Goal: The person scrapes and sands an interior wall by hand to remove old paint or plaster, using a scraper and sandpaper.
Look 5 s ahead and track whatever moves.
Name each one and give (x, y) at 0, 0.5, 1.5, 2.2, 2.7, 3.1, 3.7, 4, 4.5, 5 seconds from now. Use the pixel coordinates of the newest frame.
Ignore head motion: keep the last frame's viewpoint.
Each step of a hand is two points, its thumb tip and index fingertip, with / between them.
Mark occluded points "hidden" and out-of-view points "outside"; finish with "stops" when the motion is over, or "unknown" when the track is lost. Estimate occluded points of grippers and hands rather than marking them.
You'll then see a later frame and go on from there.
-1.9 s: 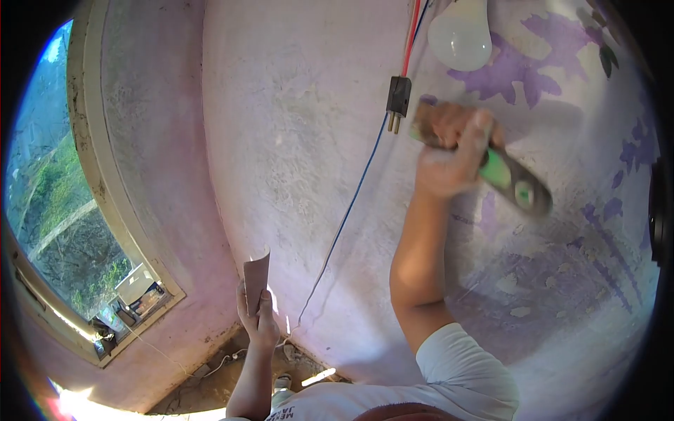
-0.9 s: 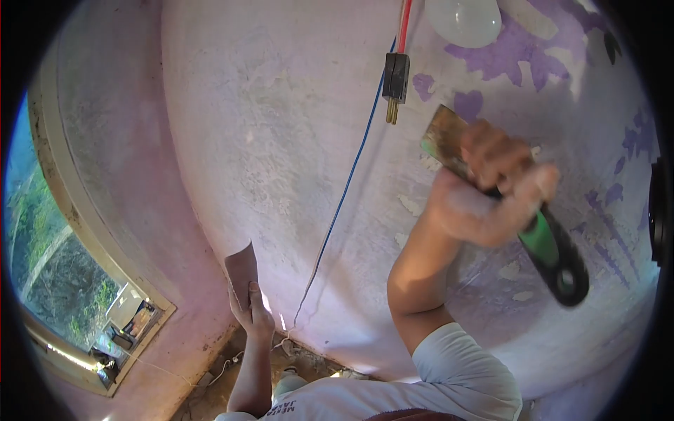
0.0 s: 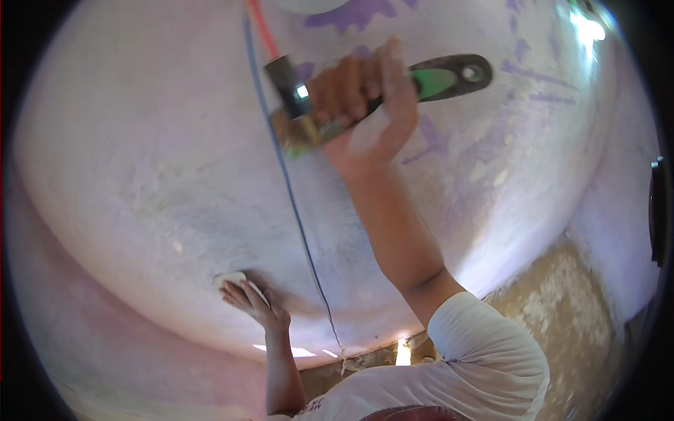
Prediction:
scraper with green and black handle: (381, 97) (446, 289) (567, 292) (591, 250) (581, 218) (582, 165) (586, 163) (589, 162) (596, 208) (594, 209)
piece of sandpaper: (238, 284) (224, 299) (490, 186) (565, 206) (562, 177) (561, 177) (565, 171) (563, 172) (575, 150) (574, 147)
left hand: (264, 290)/(241, 277) (242, 310)/(227, 300) (508, 197)/(498, 176) (558, 219)/(568, 213) (559, 190)/(565, 184) (559, 188)/(566, 183) (564, 182)/(569, 177) (561, 182)/(567, 174) (578, 164)/(582, 155) (572, 155)/(576, 145)
right hand: (449, 85)/(406, 128) (437, 301)/(435, 296) (565, 299)/(562, 298) (597, 257)/(600, 252) (581, 215)/(576, 215) (581, 158)/(577, 163) (583, 155)/(578, 159) (588, 155)/(583, 159) (596, 210)/(591, 209) (599, 220)/(598, 214)

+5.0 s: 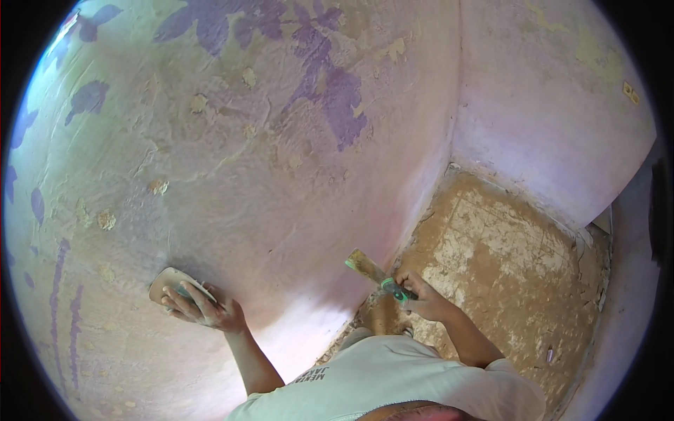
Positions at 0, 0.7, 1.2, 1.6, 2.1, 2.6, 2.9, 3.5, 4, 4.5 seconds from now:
scraper with green and black handle: (383, 280) (411, 102) (373, 33) (405, 12) (404, 9) (401, 9) (408, 10) (409, 16) (413, 58) (419, 75)
piece of sandpaper: (179, 289) (173, 286) (178, 289) (275, 129) (305, 78) (303, 79) (305, 75) (304, 73) (347, 157) (337, 190)
left hand: (201, 287)/(182, 280) (195, 283)/(171, 279) (194, 282)/(167, 287) (303, 148)/(290, 121) (329, 82)/(316, 65) (325, 86)/(316, 66) (327, 83)/(317, 63) (328, 82)/(315, 63) (371, 152)/(353, 145) (355, 184)/(342, 173)
right hand: (399, 305)/(397, 286) (434, 95)/(430, 99) (404, 24)/(384, 36) outside/(421, 14) outside/(412, 12) outside/(412, 11) outside/(419, 11) (425, 1)/(421, 15) (423, 48)/(415, 62) (437, 66)/(423, 80)

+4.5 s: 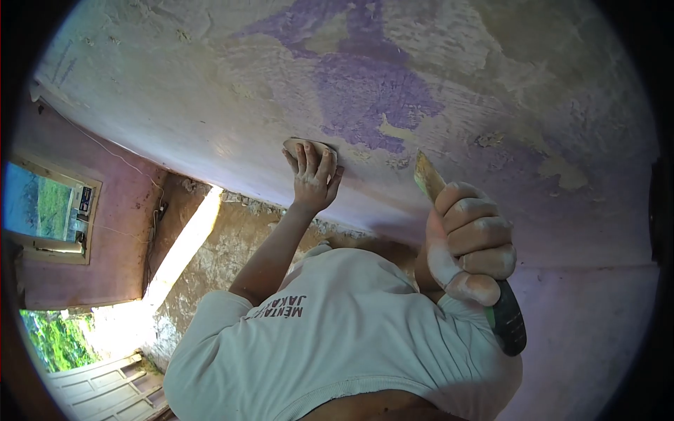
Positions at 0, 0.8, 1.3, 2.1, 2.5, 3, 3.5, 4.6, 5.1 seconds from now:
scraper with green and black handle: (474, 250) (501, 210) (509, 213) (446, 251) (433, 273) (461, 237) (491, 256) (494, 255) (483, 262)
piece of sandpaper: (309, 151) (308, 152) (308, 153) (313, 155) (312, 156) (311, 152) (374, 138) (392, 144) (397, 144)
left hand: (340, 169)/(328, 148) (341, 169)/(325, 147) (341, 171)/(322, 150) (340, 169)/(326, 150) (337, 173)/(326, 149) (331, 183)/(326, 153) (394, 187)/(380, 145) (430, 174)/(392, 129) (432, 174)/(399, 133)
right hand: (494, 304)/(468, 260) (520, 236)/(494, 218) (521, 259)/(495, 212) (449, 261)/(461, 247) (425, 279)/(427, 269) (472, 218)/(463, 219) (498, 242)/(486, 247) (501, 240)/(490, 248) (492, 243)/(482, 251)

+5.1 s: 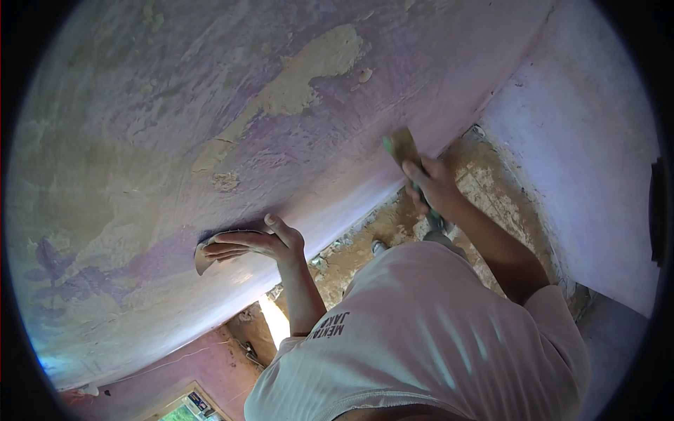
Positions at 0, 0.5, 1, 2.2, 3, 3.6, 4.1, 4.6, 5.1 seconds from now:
scraper with green and black handle: (418, 183) (412, 175) (422, 177) (566, 179) (599, 129) (648, 158) hidden hidden hidden
piece of sandpaper: (219, 246) (218, 246) (219, 247) (381, 179) (572, 83) (591, 104) hidden hidden hidden
left hand: (268, 216)/(213, 238) (268, 214)/(214, 237) (270, 215)/(214, 237) (419, 131)/(357, 149) (569, 76)/(564, 67) (589, 88)/(590, 91) unknown
right hand: (404, 163)/(408, 175) (398, 155)/(401, 170) (409, 156)/(414, 174) (563, 209)/(557, 190) (604, 146)/(605, 138) unknown

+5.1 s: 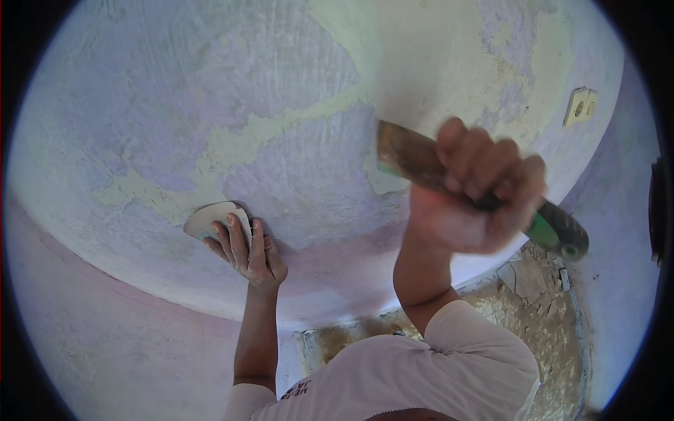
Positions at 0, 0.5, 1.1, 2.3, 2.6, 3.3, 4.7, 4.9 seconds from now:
scraper with green and black handle: (484, 192) (484, 170) (476, 183) (475, 151) (467, 144) (475, 148) (474, 160) (472, 158)
right hand: (551, 188)/(508, 193) (566, 178)/(516, 191) (551, 192)/(489, 198) (552, 136)/(496, 160) (549, 135)/(490, 157) (551, 142)/(495, 162) (549, 159)/(493, 171) (545, 162)/(491, 170)

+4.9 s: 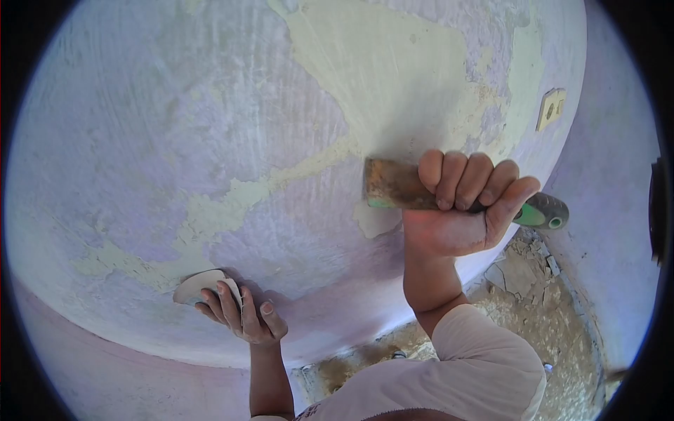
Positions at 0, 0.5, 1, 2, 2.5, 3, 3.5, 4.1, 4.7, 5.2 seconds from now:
scraper with green and black handle: (469, 196) (460, 190) (467, 194) (480, 186) (466, 295) (476, 318) (377, 319) (301, 290) (295, 292) (301, 286)
piece of sandpaper: (206, 289) (208, 289) (210, 290) (209, 289) (139, 242) (348, 254) (207, 325) stops
left hand: (261, 307)/(239, 285) (262, 310)/(241, 287) (261, 312)/(242, 289) (261, 309)/(244, 285) (254, 253)/(172, 221) (388, 286)/(378, 255) (258, 321)/(224, 317) stops
right hand: (539, 188)/(489, 205) (538, 183)/(481, 203) (543, 186)/(490, 204) (546, 164)/(495, 189) (489, 278)/(457, 286) (469, 347)/(463, 313) (361, 357)/(359, 351) (293, 326)/(298, 318) (293, 310)/(290, 304) (293, 307)/(301, 300)

